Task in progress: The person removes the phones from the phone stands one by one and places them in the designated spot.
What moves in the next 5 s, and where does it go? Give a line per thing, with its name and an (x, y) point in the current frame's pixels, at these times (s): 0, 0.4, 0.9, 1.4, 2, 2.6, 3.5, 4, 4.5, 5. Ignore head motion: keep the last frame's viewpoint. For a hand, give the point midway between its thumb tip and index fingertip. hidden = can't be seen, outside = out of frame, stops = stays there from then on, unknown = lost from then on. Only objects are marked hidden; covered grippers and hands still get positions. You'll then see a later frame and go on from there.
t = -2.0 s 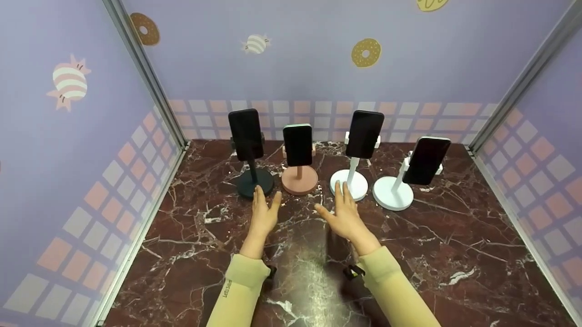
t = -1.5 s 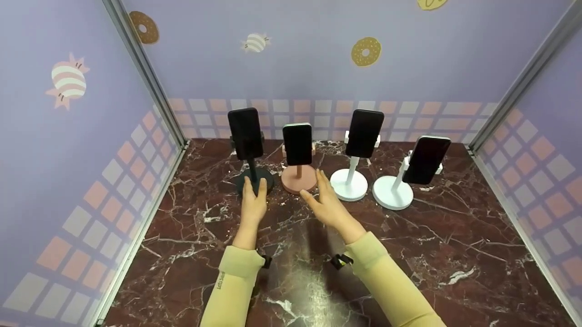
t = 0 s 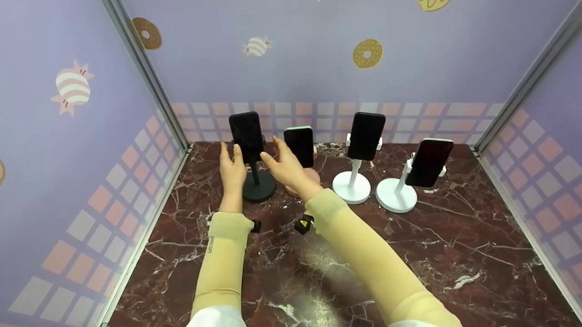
dark green phone stand: (256, 177) (256, 177) (256, 176) (255, 176) (255, 187) (266, 206) (312, 220) (318, 224) stops
black smartphone: (247, 137) (247, 137) (247, 137) (247, 139) (246, 146) (260, 163) (317, 182) (326, 190) (325, 189) (315, 184)
left hand: (227, 140) (230, 134) (231, 138) (231, 141) (230, 148) (243, 165) (299, 182) (306, 189) stops
right hand: (265, 142) (262, 138) (261, 139) (261, 139) (259, 145) (275, 162) (333, 183) (340, 191) (340, 190) (343, 182)

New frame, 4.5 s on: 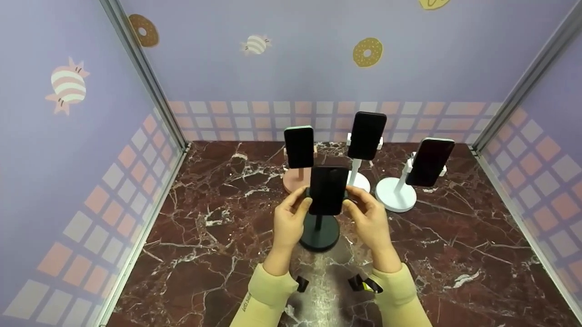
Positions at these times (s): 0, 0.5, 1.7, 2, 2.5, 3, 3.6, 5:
black smartphone: (328, 190) (319, 185) (319, 185) (319, 185) (314, 182) hidden hidden (323, 192)
right hand: (341, 190) (344, 181) (299, 165) (301, 168) (305, 168) (310, 166) stops

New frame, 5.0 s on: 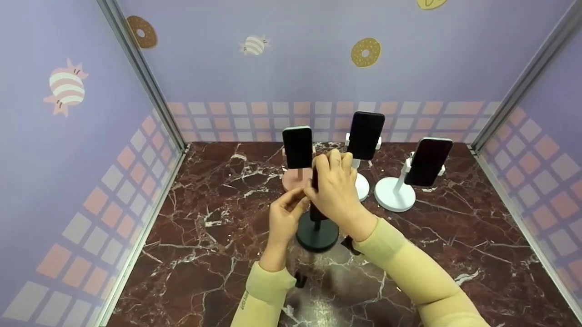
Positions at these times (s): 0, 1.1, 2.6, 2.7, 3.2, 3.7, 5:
black smartphone: (320, 192) (320, 193) (318, 190) (318, 189) (319, 183) (323, 179) (357, 188)
right hand: (311, 170) (310, 172) (307, 168) (307, 167) (310, 161) (314, 155) (355, 163)

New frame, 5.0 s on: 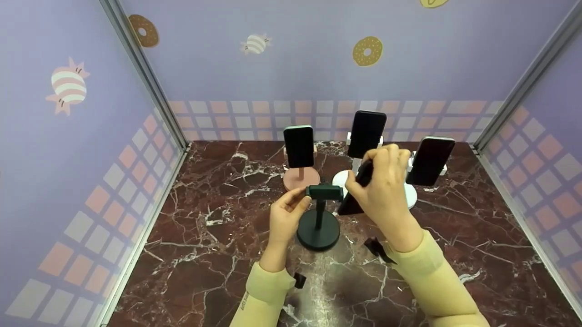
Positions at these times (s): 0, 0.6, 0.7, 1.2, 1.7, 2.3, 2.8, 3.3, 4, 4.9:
dark green phone stand: (319, 219) (319, 218) (319, 218) (319, 218) (319, 219) (319, 219) (319, 219) (319, 218) (316, 218) (275, 208)
black smartphone: (358, 187) (373, 212) (374, 217) (375, 240) (377, 251) (377, 255) (374, 254) stops
left hand: (305, 190) (307, 193) (308, 193) (318, 195) (320, 197) (321, 198) (321, 198) (321, 199) (317, 198) (271, 188)
right hand: (357, 162) (370, 187) (369, 191) (366, 213) (365, 223) (364, 229) (359, 230) stops

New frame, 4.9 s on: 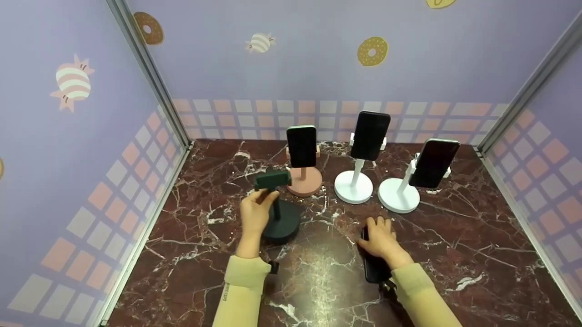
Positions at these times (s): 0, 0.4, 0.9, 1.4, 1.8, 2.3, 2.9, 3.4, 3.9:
dark green phone stand: (276, 208) (261, 201) (255, 193) (252, 184) (252, 181) (253, 177) stops
left hand: (273, 188) (257, 180) (250, 169) (245, 158) (244, 156) (245, 153) stops

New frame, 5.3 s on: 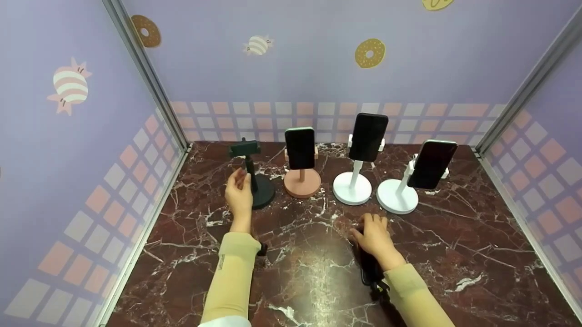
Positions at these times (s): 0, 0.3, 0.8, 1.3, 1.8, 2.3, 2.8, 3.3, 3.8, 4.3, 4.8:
pink phone stand: (302, 177) (302, 177) (302, 177) (302, 177) (302, 177) (302, 177) (302, 177) (302, 177) (302, 178) (303, 182) (306, 191)
mint-edged smartphone: (300, 148) (300, 148) (300, 148) (300, 148) (300, 148) (300, 148) (300, 148) (301, 148) (301, 149) (304, 151) (309, 158)
left hand: (243, 168) (253, 170) (269, 165) (276, 154) (279, 148) (282, 148) (284, 149) (285, 148) (285, 149) (287, 152) (292, 159)
right hand: (353, 222) (346, 211) (331, 186) (322, 165) (319, 152) (314, 146) (312, 146) (310, 148) (311, 149) (313, 152) (318, 159)

